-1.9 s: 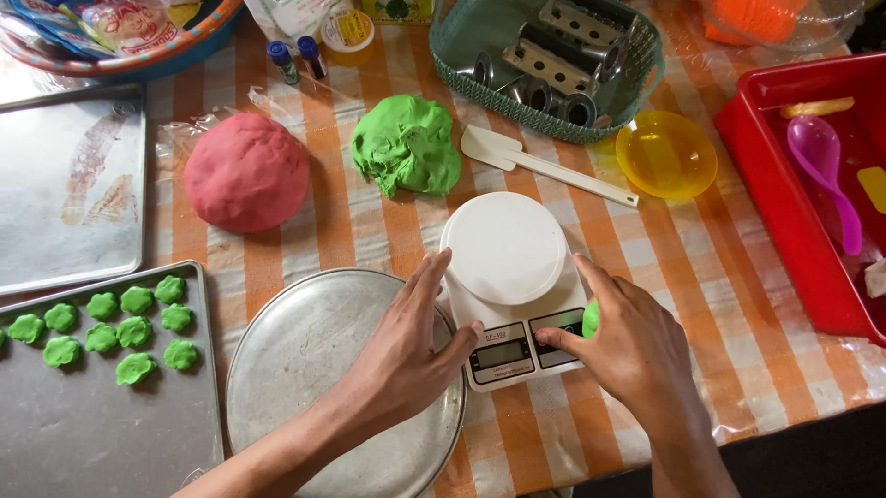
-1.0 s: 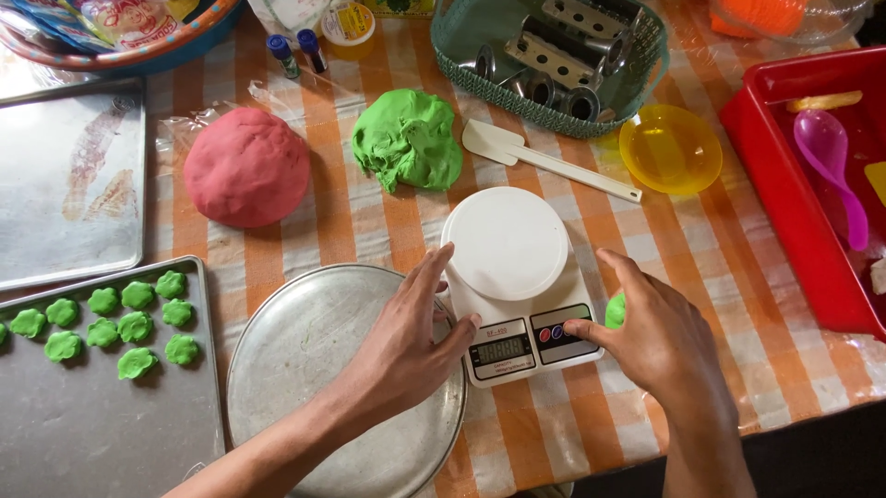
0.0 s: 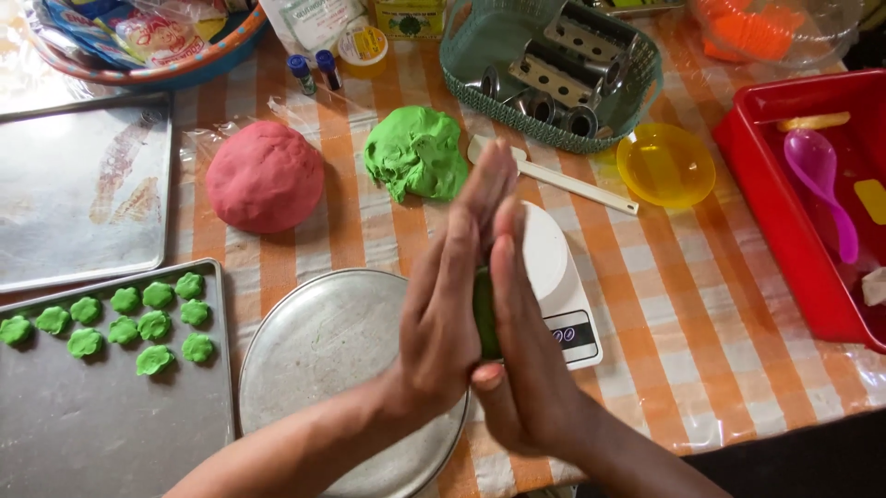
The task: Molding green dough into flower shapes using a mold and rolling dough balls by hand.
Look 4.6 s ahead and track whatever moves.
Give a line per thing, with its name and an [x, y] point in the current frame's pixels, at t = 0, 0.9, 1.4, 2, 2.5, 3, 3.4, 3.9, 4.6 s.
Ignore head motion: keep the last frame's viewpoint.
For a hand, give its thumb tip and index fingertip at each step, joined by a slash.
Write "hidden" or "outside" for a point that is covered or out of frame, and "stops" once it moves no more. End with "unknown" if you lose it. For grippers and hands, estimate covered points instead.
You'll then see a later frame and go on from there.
small green dough ball: [485, 313] [520, 234] [512, 233] stops
white spatula: [551, 176] [551, 176] [551, 176] [551, 176] [551, 176] [551, 171] [537, 165] [486, 152] [475, 173]
left hand: [463, 223]/[493, 147] [425, 263]/[431, 233] [454, 313]/[427, 242] [453, 309]/[429, 243] [451, 309]/[432, 245] [414, 187]/[388, 190] [432, 160]/[425, 138] [401, 182]/[407, 178] [399, 175]/[397, 169]
right hand: [497, 360]/[506, 229] [496, 252]/[502, 209] [508, 236]/[503, 201] [521, 231]/[513, 204] [524, 226]/[516, 201] [561, 165]/[556, 159] [545, 177]/[545, 166] [487, 149]/[483, 161] [469, 165]/[466, 172]

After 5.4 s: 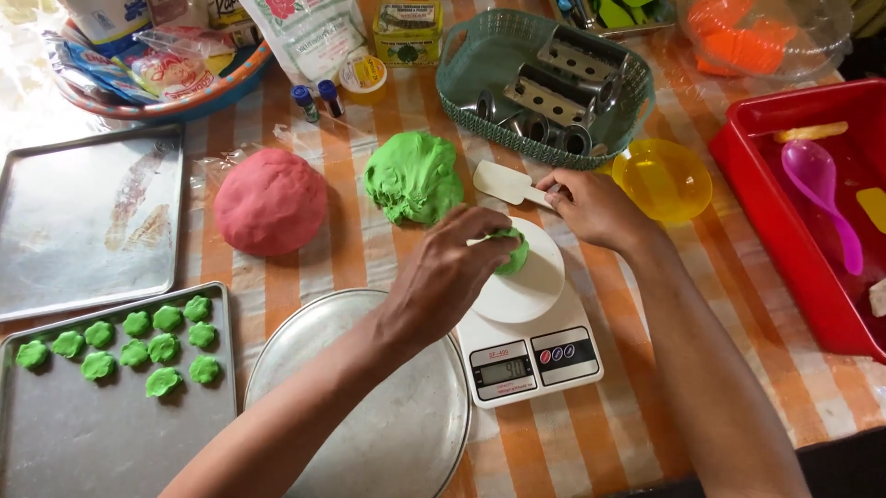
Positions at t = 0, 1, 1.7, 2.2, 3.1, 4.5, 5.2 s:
small green dough ball: [508, 252] [503, 252] [503, 252] [508, 250] [504, 255] [356, 416] [407, 414]
white digital kitchen scale: [522, 311] [522, 311] [522, 311] [522, 311] [593, 316] [618, 320] [618, 320]
round metal plate: [357, 403] [357, 403] [357, 403] [357, 403] [357, 403] [413, 365] [421, 361]
left hand: [505, 254]/[517, 245] [422, 273]/[422, 278] [450, 248]/[453, 234] [517, 281]/[530, 229] [517, 263]/[522, 228] [369, 394]/[375, 399] [374, 410]/[410, 354]
right hand: [552, 195]/[541, 190] [541, 202]/[541, 187] [557, 200]/[555, 180] [505, 322]/[545, 303] [532, 366]/[615, 285] [454, 371]/[477, 295] [392, 455]/[370, 332]

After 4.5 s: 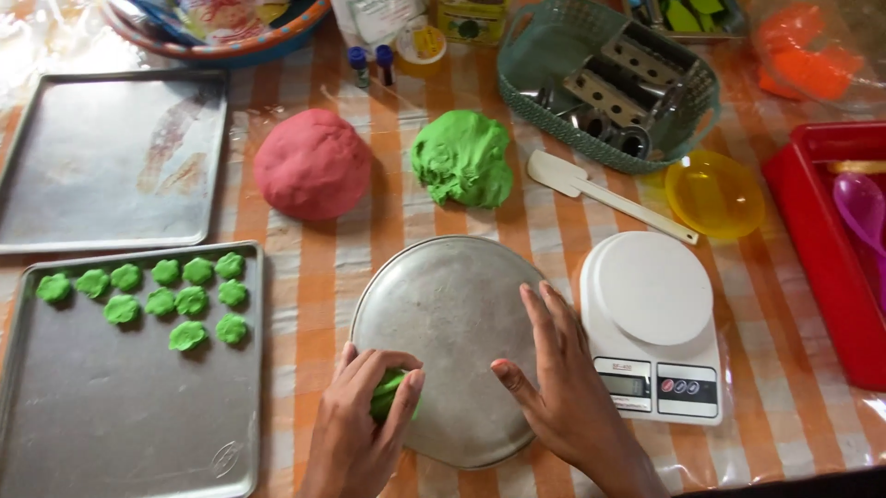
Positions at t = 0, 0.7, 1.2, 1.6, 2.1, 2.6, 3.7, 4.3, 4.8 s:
small green dough ball: [393, 396] [481, 402] [475, 473] [447, 372] [453, 340] [492, 303] [399, 345] [476, 329] [426, 324]
left hand: [413, 376]/[415, 382] [455, 395]/[483, 341] [397, 377]/[441, 197] [387, 325]/[437, 170] [398, 333]/[427, 190] [477, 351]/[495, 262] [311, 271]/[372, 166] [429, 287]/[472, 209] [393, 266]/[417, 172]
right hand: [497, 363]/[525, 289] [494, 445]/[464, 314] [479, 355]/[475, 313] [479, 470]/[471, 280] [500, 389]/[466, 215] [525, 359]/[511, 201] [460, 430]/[423, 265] [496, 313]/[469, 205] [444, 372]/[448, 240]

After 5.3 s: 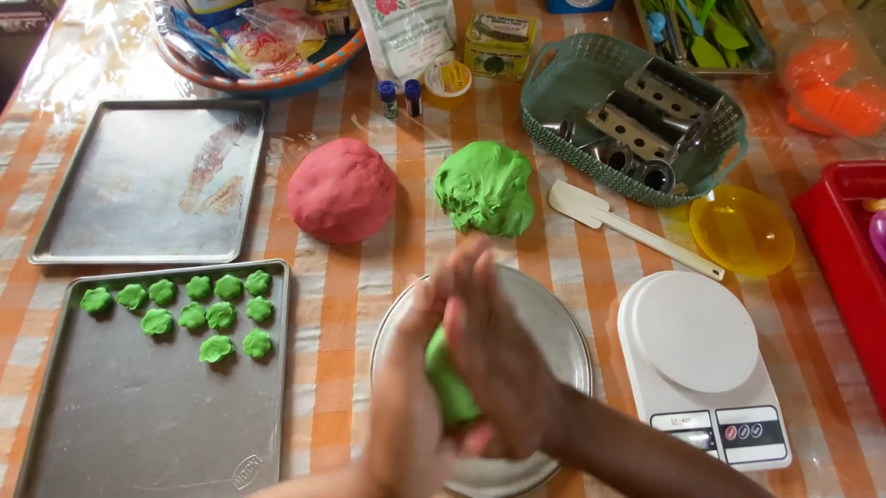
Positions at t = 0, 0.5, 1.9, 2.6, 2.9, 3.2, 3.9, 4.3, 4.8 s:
small green dough ball: [448, 376] [483, 366] [481, 331] [455, 349] [441, 359] [482, 342] [512, 360] [502, 371] [513, 385]
left hand: [411, 286]/[475, 239] [443, 325]/[476, 269] [463, 296]/[495, 276] [471, 313]/[517, 283] [391, 307]/[464, 223] [457, 337]/[464, 220] [424, 345]/[420, 212] [462, 366]/[466, 243] [483, 352]/[490, 260]
right hand: [466, 418]/[444, 324] [508, 393]/[486, 237] [485, 319]/[465, 222] [473, 371]/[461, 263] [460, 401]/[449, 288] [518, 355]/[480, 262] [559, 338]/[486, 233] [520, 428]/[497, 275] [607, 422]/[532, 231]

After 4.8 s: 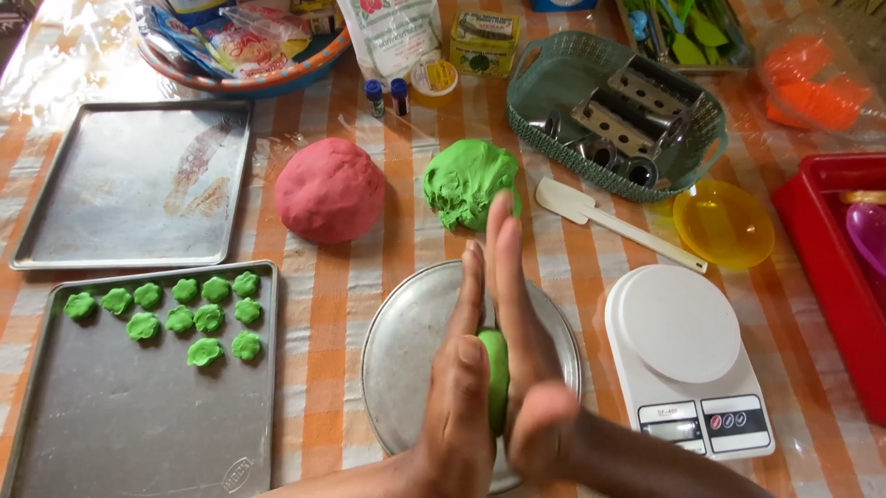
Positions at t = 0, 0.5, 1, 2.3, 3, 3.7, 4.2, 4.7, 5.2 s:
small green dough ball: [493, 376] [492, 355] [469, 339] [472, 342] [471, 348] [474, 350] [474, 355] [471, 353] [482, 353]
left hand: [464, 345]/[472, 256] [464, 302]/[454, 216] [421, 263]/[424, 206] [467, 316]/[463, 263] [464, 392]/[460, 316] [465, 386]/[467, 327] [465, 377]/[466, 342] [473, 361]/[471, 359] [470, 364]/[471, 356]
right hand: [579, 408]/[510, 226] [579, 285]/[520, 183] [493, 345]/[480, 259] [505, 331]/[485, 280] [481, 381]/[480, 312] [485, 377]/[478, 328] [487, 375]/[477, 335] [485, 366]/[480, 351] [653, 309]/[654, 301]

